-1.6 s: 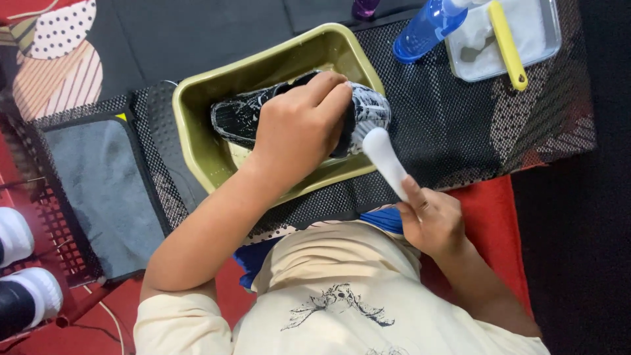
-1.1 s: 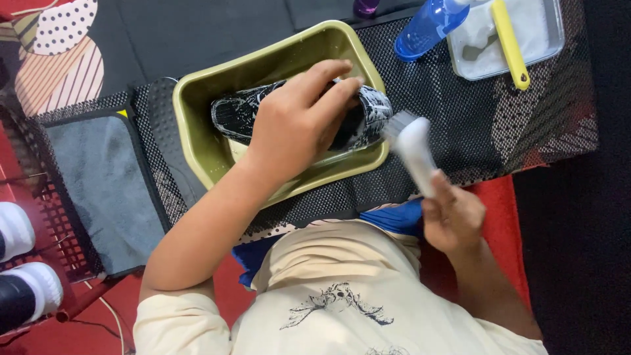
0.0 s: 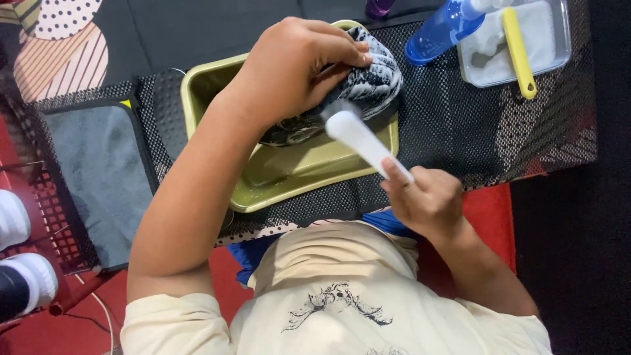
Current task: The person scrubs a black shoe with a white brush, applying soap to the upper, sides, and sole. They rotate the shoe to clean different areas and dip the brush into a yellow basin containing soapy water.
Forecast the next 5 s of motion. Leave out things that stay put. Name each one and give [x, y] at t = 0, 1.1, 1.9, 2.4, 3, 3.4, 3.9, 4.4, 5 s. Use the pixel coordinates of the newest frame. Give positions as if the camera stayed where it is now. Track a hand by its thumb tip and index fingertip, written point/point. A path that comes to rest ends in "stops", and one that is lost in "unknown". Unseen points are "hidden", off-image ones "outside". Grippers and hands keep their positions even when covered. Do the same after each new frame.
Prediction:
black shoe: [330, 94] [323, 97] [321, 95] [318, 98] [322, 95] [324, 99] [328, 104] [330, 106] [325, 110]
white scrubbing brush: [367, 146] [325, 151] [346, 149] [373, 137] [340, 140] [332, 152] [537, 104] [488, 86] [490, 83]
left hand: [349, 69]/[368, 65] [349, 58]/[363, 61] [350, 59]/[364, 56] [353, 63]/[363, 60] [351, 58]/[365, 53] [351, 62]/[363, 57] [359, 70]/[365, 66] [358, 82]/[367, 78] [359, 89]/[370, 81]
right hand: [383, 182]/[388, 162] [347, 181]/[341, 164] [366, 179]/[363, 168] [401, 161]/[392, 154] [366, 173]/[359, 158] [363, 176]/[351, 165] [520, 160]/[549, 130] [490, 110]/[498, 90] [490, 113]/[502, 92]

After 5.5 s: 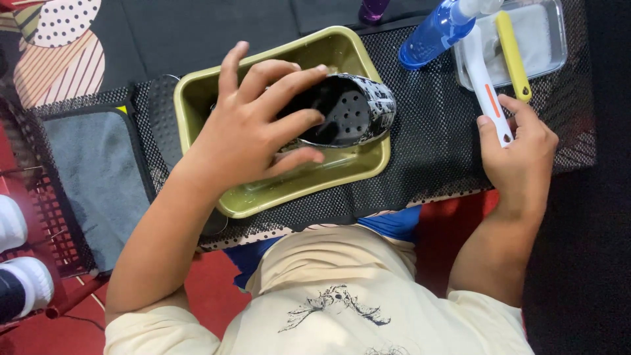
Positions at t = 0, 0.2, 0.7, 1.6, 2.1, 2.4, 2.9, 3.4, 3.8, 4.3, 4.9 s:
black shoe: [308, 110] [306, 111] [310, 108] [304, 106] [300, 103] [295, 100] [292, 113] [295, 120] stops
white scrubbing brush: [485, 89] [485, 89] [485, 88] [481, 88] [478, 90] [477, 91] [474, 94] [473, 92] [473, 94] [470, 95] [478, 89]
yellow-green plastic basin: [285, 122] [285, 122] [285, 122] [285, 122] [285, 122] [290, 130] [291, 150] [290, 150] [288, 150] stops
left hand: [330, 155]/[313, 118] [312, 148]/[290, 135] [298, 115]/[277, 109] [293, 111]/[274, 106] [295, 110]/[271, 110] [287, 103]/[261, 105] [287, 118]/[270, 121] [290, 125]/[276, 126] [283, 125]/[271, 115] [273, 128]/[263, 81] [281, 121]/[272, 114]
right hand: [484, 120]/[499, 98] [483, 121]/[499, 98] [482, 123]/[499, 99] [487, 128]/[512, 100] [373, 190]/[382, 147] [364, 172]/[374, 164] [368, 186]/[380, 179] [373, 184]/[377, 174] [380, 184]/[378, 169] [401, 190]/[410, 155] [474, 117]/[489, 101]

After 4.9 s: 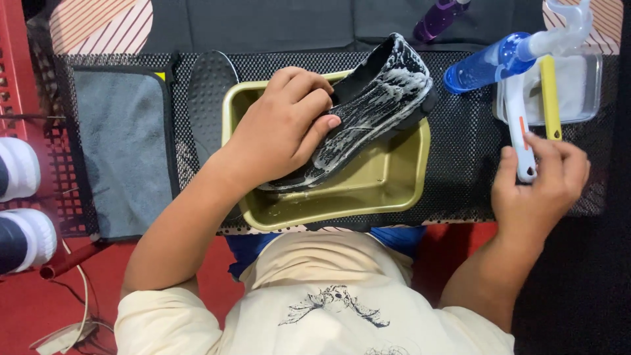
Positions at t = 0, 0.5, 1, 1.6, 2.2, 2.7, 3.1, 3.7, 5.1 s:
white scrubbing brush: [519, 123] [528, 105] [543, 107] [521, 113] [534, 112] [545, 115] [547, 118] [568, 119] [398, 150]
left hand: [336, 118]/[325, 109] [341, 117]/[325, 117] [344, 117]/[326, 122] [341, 108]/[316, 119] [341, 107]/[317, 120] [339, 107]/[315, 119] [341, 108]/[316, 120] [346, 122]/[322, 123] [342, 113]/[322, 122]
right hand: [509, 149]/[527, 136] [518, 144]/[535, 116] [534, 149]/[550, 124] [517, 147]/[528, 124] [529, 153]/[543, 129] [539, 159]/[551, 135] [542, 156]/[554, 134] [565, 162]/[566, 142] [418, 173]/[416, 172]

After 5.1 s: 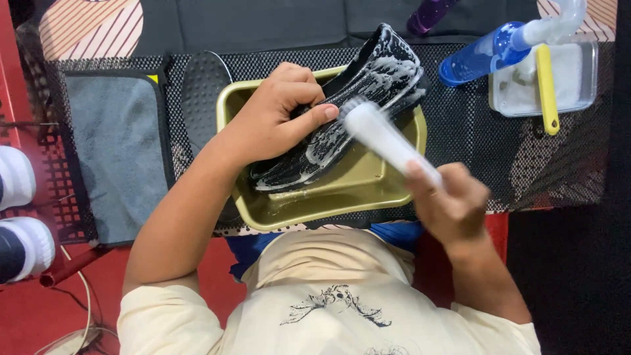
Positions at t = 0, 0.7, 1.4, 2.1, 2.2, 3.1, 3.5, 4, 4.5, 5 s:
white scrubbing brush: [392, 145] [426, 130] [387, 147] [359, 173] [356, 177] [449, 111] [344, 189] [360, 169] [428, 125] [427, 129]
right hand: [414, 168]/[412, 167] [438, 167]/[444, 150] [407, 181]/[408, 167] [381, 204]/[380, 189] [379, 208]/[379, 193] [455, 167]/[467, 138] [370, 218]/[368, 205] [379, 202]/[380, 189] [434, 175]/[444, 152] [439, 172]/[448, 155]

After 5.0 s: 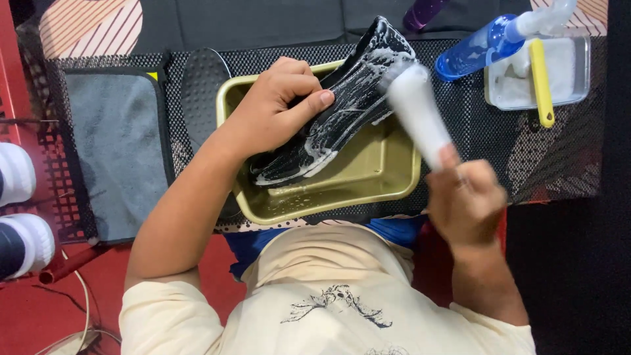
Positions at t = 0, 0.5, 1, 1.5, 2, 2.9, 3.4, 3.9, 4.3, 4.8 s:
black shoe: [339, 106] [340, 107] [341, 120] [332, 104] [335, 94] [327, 93] [332, 96] [324, 72] [278, 71] [279, 102]
white scrubbing brush: [426, 122] [361, 170] [463, 147] [427, 137] [368, 186] [358, 191] [396, 127] [392, 199] [426, 180] [411, 162]
left hand: [329, 96]/[313, 114] [330, 95]/[315, 113] [342, 100]/[314, 122] [344, 66]/[315, 86] [341, 53]/[311, 80] [324, 37]/[286, 73] [331, 47]/[296, 80] [299, 23]/[285, 58] [278, 76]/[276, 100] [306, 117]/[250, 147]
right hand: [438, 165]/[447, 147] [382, 202]/[380, 185] [467, 195]/[484, 175] [446, 183]/[449, 157] [396, 209]/[389, 192] [387, 207]/[383, 197] [421, 161]/[420, 142] [413, 219]/[410, 204] [430, 207]/[431, 190] [418, 192]/[426, 176]

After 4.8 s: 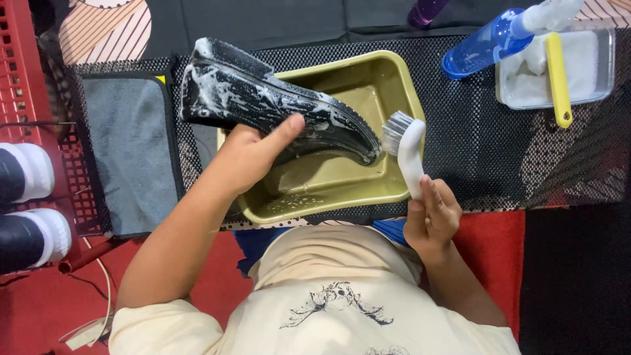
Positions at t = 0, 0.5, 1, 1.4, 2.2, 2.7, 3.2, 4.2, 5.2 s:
black shoe: [276, 106] [258, 146] [260, 147] [266, 137] [275, 137] [276, 139] [279, 135] [308, 126] [299, 127]
white scrubbing brush: [412, 166] [394, 173] [367, 160] [396, 140] [411, 144] [409, 146] [412, 150] [388, 159] [362, 168]
left hand: [303, 121]/[247, 150] [304, 159]/[303, 188] [290, 171]/[298, 196] [282, 163]/[283, 202] [308, 184]/[279, 123] [273, 148]/[279, 119] [262, 139]/[267, 124] [277, 162]/[267, 154] [253, 160]/[263, 156]
right hand: [419, 196]/[426, 180] [403, 207]/[407, 185] [386, 204]/[385, 181] [415, 182]/[413, 154] [422, 186]/[432, 163] [422, 187]/[430, 163] [423, 189]/[431, 167] [401, 196]/[409, 176] [380, 199]/[388, 183]

